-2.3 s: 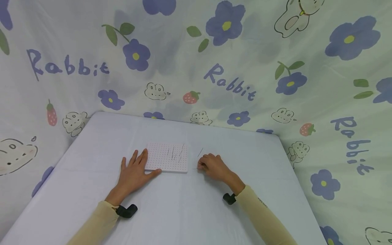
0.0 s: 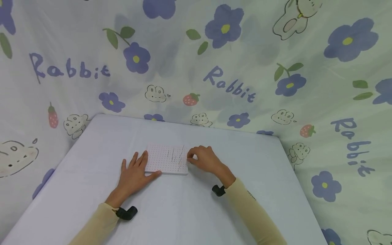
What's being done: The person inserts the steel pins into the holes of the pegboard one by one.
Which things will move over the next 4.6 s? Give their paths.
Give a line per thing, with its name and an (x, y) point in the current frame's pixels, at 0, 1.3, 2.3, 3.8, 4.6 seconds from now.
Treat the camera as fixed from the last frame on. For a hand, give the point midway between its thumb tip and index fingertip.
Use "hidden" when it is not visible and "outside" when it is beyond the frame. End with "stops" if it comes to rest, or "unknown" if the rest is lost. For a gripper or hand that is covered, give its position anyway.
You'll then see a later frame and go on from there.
thin steel pin: (201, 152) (201, 152) (202, 158) (200, 157) (185, 152)
right hand: (181, 160) (195, 156) (197, 158) (197, 160) (179, 150)

